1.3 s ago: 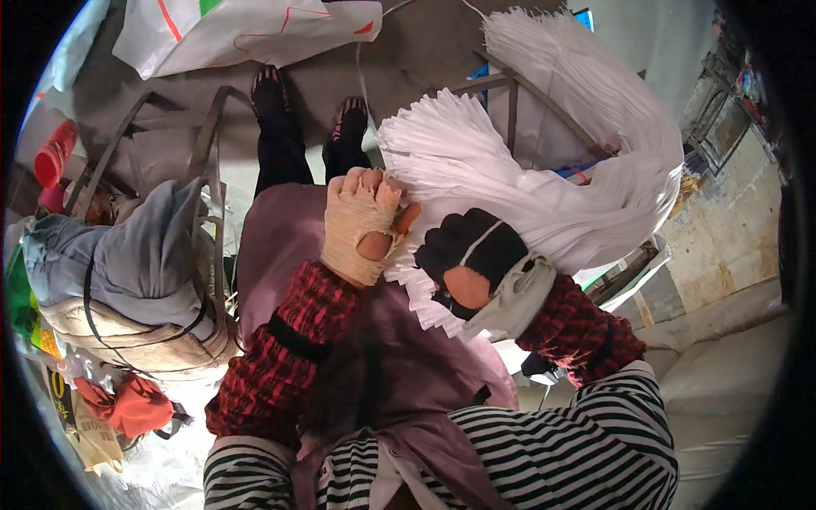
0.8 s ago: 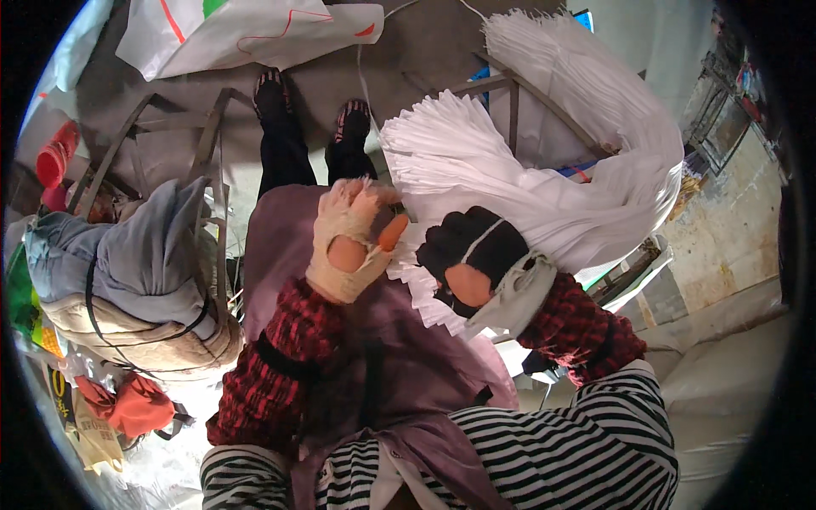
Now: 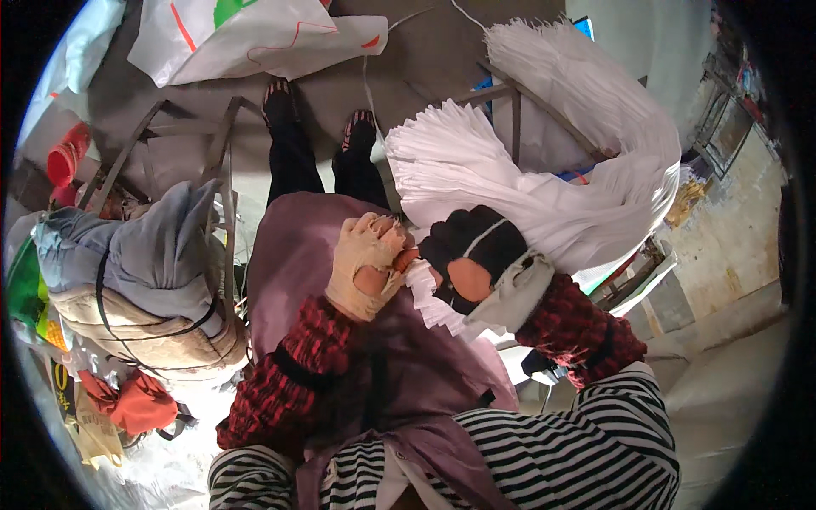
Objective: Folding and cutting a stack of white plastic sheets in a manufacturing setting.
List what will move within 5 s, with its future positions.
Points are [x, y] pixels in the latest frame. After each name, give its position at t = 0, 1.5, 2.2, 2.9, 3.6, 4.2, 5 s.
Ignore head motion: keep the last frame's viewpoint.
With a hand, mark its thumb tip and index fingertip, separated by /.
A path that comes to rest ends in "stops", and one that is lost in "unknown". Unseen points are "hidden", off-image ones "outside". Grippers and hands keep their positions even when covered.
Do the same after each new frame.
stack of white plastic sacks: [561, 217] [571, 208] [553, 189] [552, 194] [573, 210] [566, 193] [570, 192]
left hand: [403, 260]/[409, 240] [408, 240]/[409, 227] [236, 275]/[232, 273] [223, 263]/[218, 249] [189, 286]/[189, 281] [209, 275]/[202, 268] [245, 264]/[241, 259]
right hand: [446, 286]/[441, 260] [446, 247]/[443, 223] [372, 185]/[376, 173] [347, 171]/[338, 149] [440, 205]/[411, 185] [383, 187]/[378, 157] [386, 211]/[389, 182]

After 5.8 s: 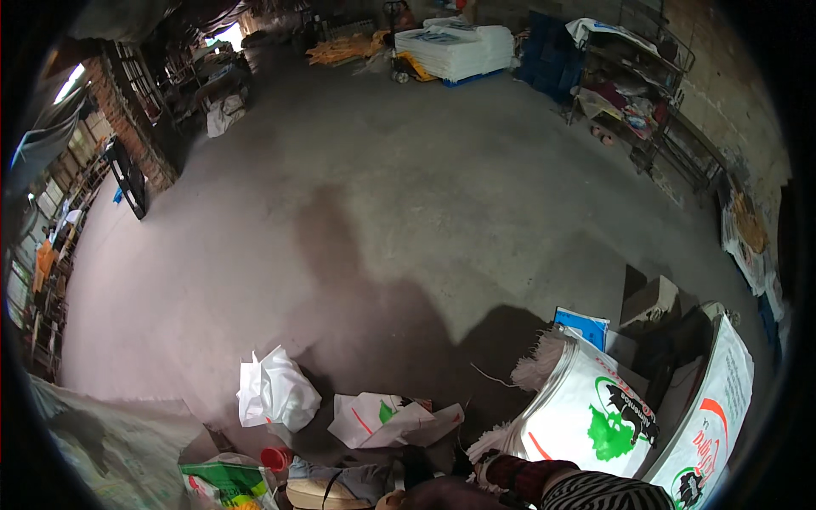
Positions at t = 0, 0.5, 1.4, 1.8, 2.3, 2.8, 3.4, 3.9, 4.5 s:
stack of white plastic sacks: [578, 414] [580, 415] [548, 428] [552, 424] [549, 422] stops
left hand: [404, 492]/[408, 491] [416, 498]/[412, 496] [472, 472]/[469, 465] [488, 463]/[480, 459] [484, 474]/[479, 468] [483, 467]/[478, 458] [486, 463]/[478, 457] [489, 480]/[484, 471] [486, 471]/[478, 463]
right hand: [475, 478]/[478, 468] [478, 482]/[482, 472] [491, 489]/[490, 481] [487, 487]/[489, 478] [487, 487]/[491, 477] [487, 489]/[491, 478] [487, 487]/[491, 479] [479, 466]/[483, 455] [487, 477]/[495, 471]

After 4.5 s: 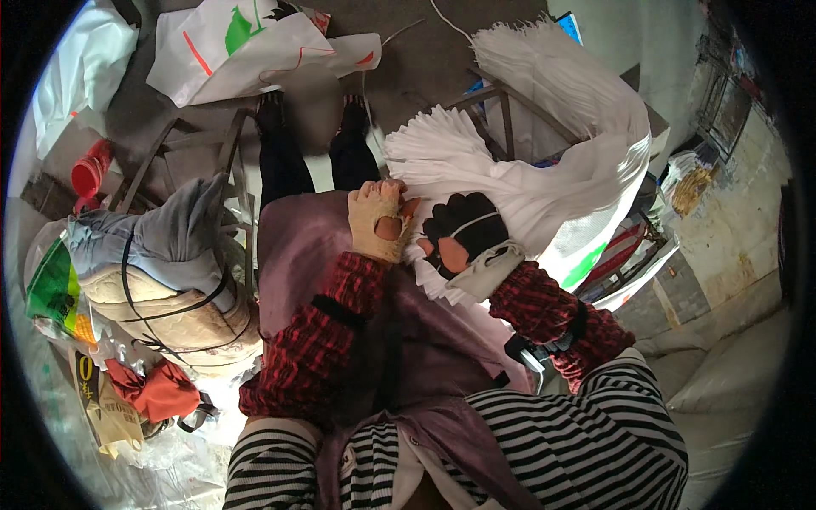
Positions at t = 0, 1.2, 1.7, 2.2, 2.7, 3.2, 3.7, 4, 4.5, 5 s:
stack of white plastic sacks: [558, 198] [557, 195] [557, 194] [563, 190] [575, 181] [553, 189] [564, 183] [563, 189] [566, 195] [560, 196]
left hand: [410, 210]/[401, 188] [412, 220]/[407, 198] [416, 228]/[409, 203] [418, 228]/[419, 219] [115, 298]/[111, 298] [102, 463]/[104, 478] [66, 402]/[57, 411] [85, 395]/[66, 393] [237, 288]/[232, 282] [363, 215]/[361, 192]
right hand: [423, 243]/[437, 232] [422, 243]/[439, 232] [422, 243]/[434, 229] [441, 221]/[442, 206] [441, 200]/[446, 189] [400, 198]/[404, 182] [392, 179]/[395, 162] [385, 196]/[389, 180] [406, 220]/[408, 204] [422, 247]/[429, 226]

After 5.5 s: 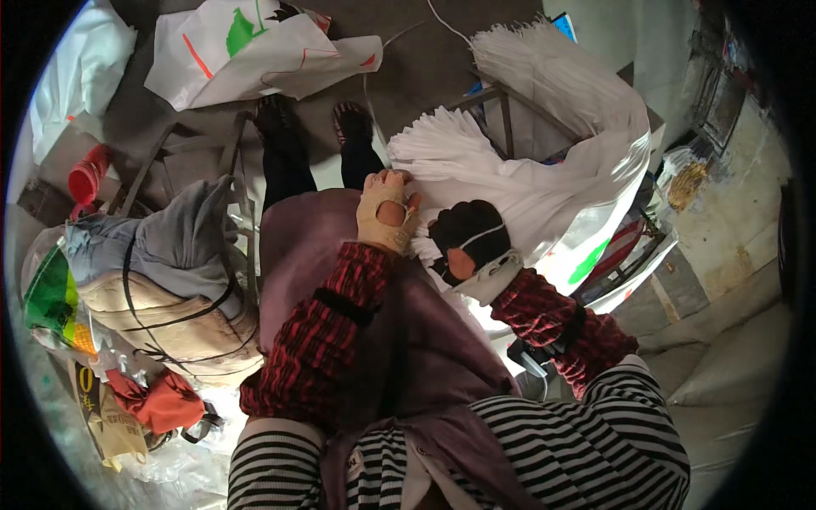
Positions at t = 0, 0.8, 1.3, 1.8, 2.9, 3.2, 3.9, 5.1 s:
left hand: [412, 196]/[406, 177] [423, 190]/[414, 176] [408, 205]/[404, 188] [402, 236]/[406, 217] [418, 211]/[408, 206] [416, 221]/[408, 208] [404, 230]/[411, 218] [432, 217]/[427, 201]
right hand: [437, 257]/[439, 233] [438, 262]/[439, 231] [443, 261]/[439, 227] [441, 258]/[433, 211] [436, 241]/[433, 217] [439, 239]/[437, 221] [435, 248]/[432, 212] [439, 231]/[439, 218]

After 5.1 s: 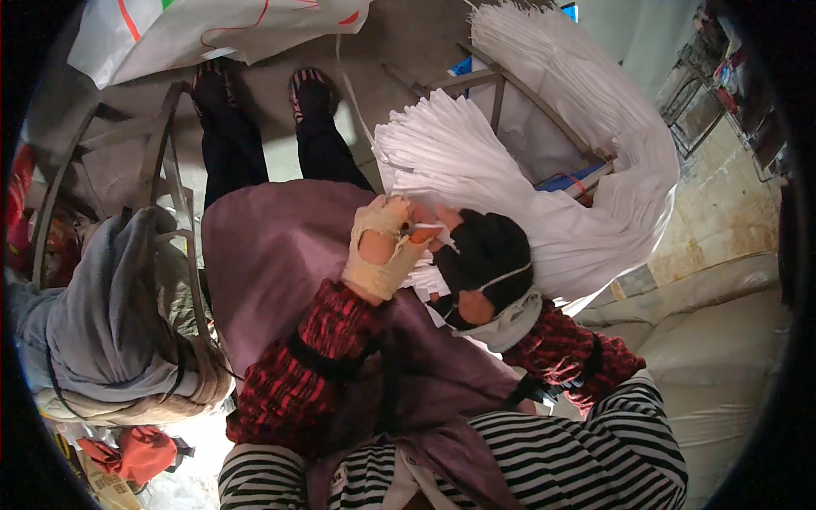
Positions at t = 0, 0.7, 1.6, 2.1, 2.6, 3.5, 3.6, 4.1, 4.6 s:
left hand: [427, 234]/[423, 215] [413, 215]/[402, 198] [408, 226]/[399, 191] [407, 221]/[400, 204] [406, 224]/[400, 193] [419, 217]/[410, 196] [417, 216]/[411, 193] [415, 217]/[401, 202] [406, 241]/[401, 229]
right hand: [443, 261]/[444, 245] [440, 264]/[440, 252] [439, 263]/[443, 253] [439, 283]/[439, 244] [442, 268]/[439, 250] [438, 257]/[447, 255] [438, 258]/[446, 254] [438, 283]/[443, 250] [436, 271]/[442, 245]

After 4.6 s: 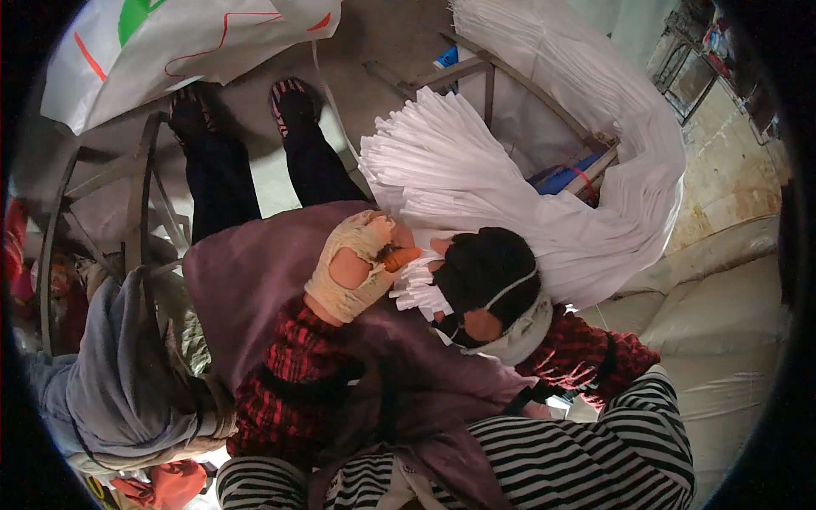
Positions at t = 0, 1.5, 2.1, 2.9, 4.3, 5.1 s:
left hand: [406, 257]/[400, 246] [389, 253]/[377, 243] [410, 238]/[406, 218] [406, 233]/[404, 220] [389, 243]/[390, 237] [414, 237]/[416, 238]
right hand: [440, 286]/[444, 260] [442, 280]/[445, 265] [443, 289]/[443, 277] [441, 288]/[447, 278] [441, 289]/[441, 269] [441, 293]/[439, 267]

